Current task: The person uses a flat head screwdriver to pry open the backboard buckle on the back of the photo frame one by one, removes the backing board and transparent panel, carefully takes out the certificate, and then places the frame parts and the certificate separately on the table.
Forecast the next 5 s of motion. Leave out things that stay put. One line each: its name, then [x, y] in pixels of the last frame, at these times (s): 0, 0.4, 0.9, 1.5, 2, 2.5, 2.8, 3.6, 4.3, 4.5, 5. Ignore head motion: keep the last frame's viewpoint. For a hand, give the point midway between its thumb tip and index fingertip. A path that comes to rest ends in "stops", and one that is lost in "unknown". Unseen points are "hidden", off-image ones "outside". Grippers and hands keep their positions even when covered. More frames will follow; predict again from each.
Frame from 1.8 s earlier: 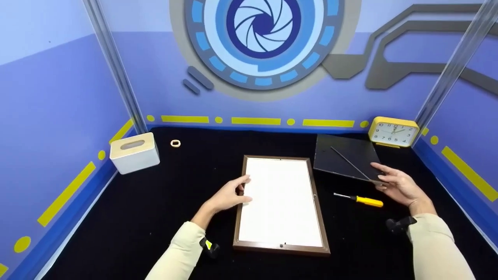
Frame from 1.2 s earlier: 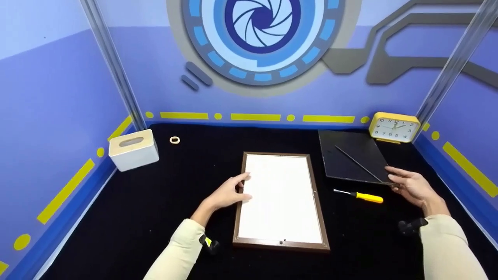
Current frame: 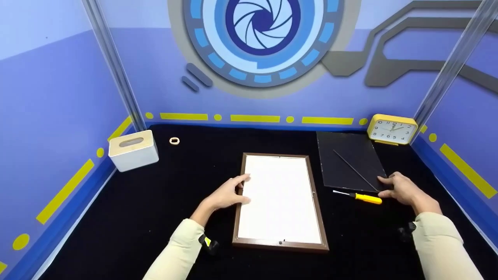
left hand: [253, 190] [252, 190] [252, 189] [247, 188] [247, 192] [247, 197] [249, 199] stops
right hand: [379, 188] [382, 190] [375, 185] [373, 185] [373, 185] [373, 184] [373, 178] [307, 211] [306, 218] stops

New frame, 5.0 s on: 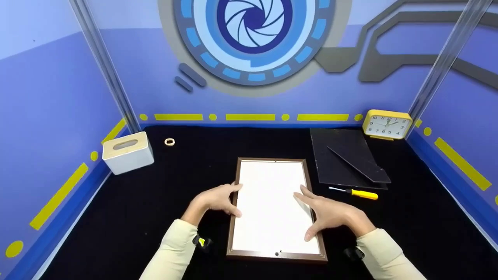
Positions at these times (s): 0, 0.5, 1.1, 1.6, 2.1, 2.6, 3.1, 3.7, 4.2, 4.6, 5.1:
white paper certificate: [274, 205] [273, 203] [273, 203] [274, 201] [274, 196] [279, 182] [307, 148] [308, 169] [317, 151] [303, 131] [290, 131]
right hand: [301, 216] [299, 210] [303, 207] [304, 198] [306, 192] [316, 179] [334, 164] [333, 174] [335, 163] [316, 143] [297, 140]

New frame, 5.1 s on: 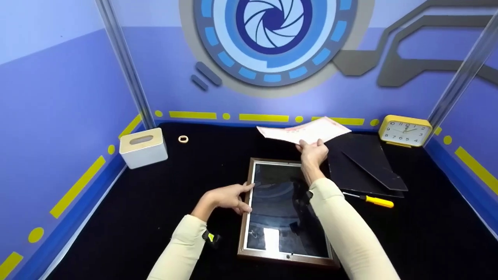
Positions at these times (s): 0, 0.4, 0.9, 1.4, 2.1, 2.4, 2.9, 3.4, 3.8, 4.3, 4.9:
white paper certificate: [305, 133] [302, 138] [294, 141] [292, 142] [287, 143] stops
left hand: [256, 199] [256, 198] [256, 199] [256, 199] [256, 199] [256, 198] [257, 199] [258, 199] [257, 198] [259, 194] [262, 190]
right hand: [311, 143] [307, 146] [294, 150] [292, 151] [296, 152] [296, 153] [316, 184] [320, 211] stops

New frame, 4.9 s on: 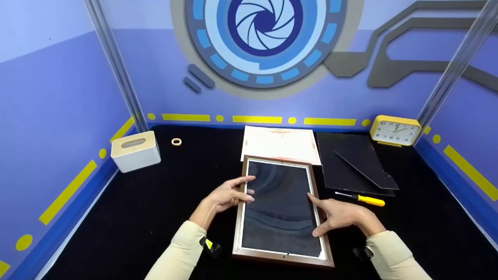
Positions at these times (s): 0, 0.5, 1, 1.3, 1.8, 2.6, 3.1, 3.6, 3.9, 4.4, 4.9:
transparent panel: [281, 206] [281, 206] [280, 207] [280, 207] [281, 206] [281, 204] [286, 203] [290, 201] [292, 192] [282, 178] [238, 157]
right hand: [312, 214] [314, 212] [319, 212] [319, 212] [318, 202] [312, 195] [314, 200] [316, 196] [321, 190] [312, 185] [270, 153]

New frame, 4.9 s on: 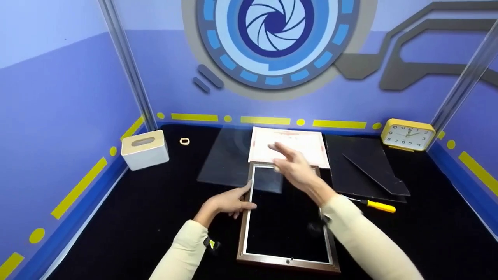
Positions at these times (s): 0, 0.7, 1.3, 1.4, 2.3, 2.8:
transparent panel: [245, 158] [217, 154] [215, 157] stops
left hand: [258, 194] [258, 194] [257, 195] [258, 195] [256, 200] [253, 204]
right hand: [277, 155] [241, 151] [232, 165] [230, 167] [231, 176] [231, 174]

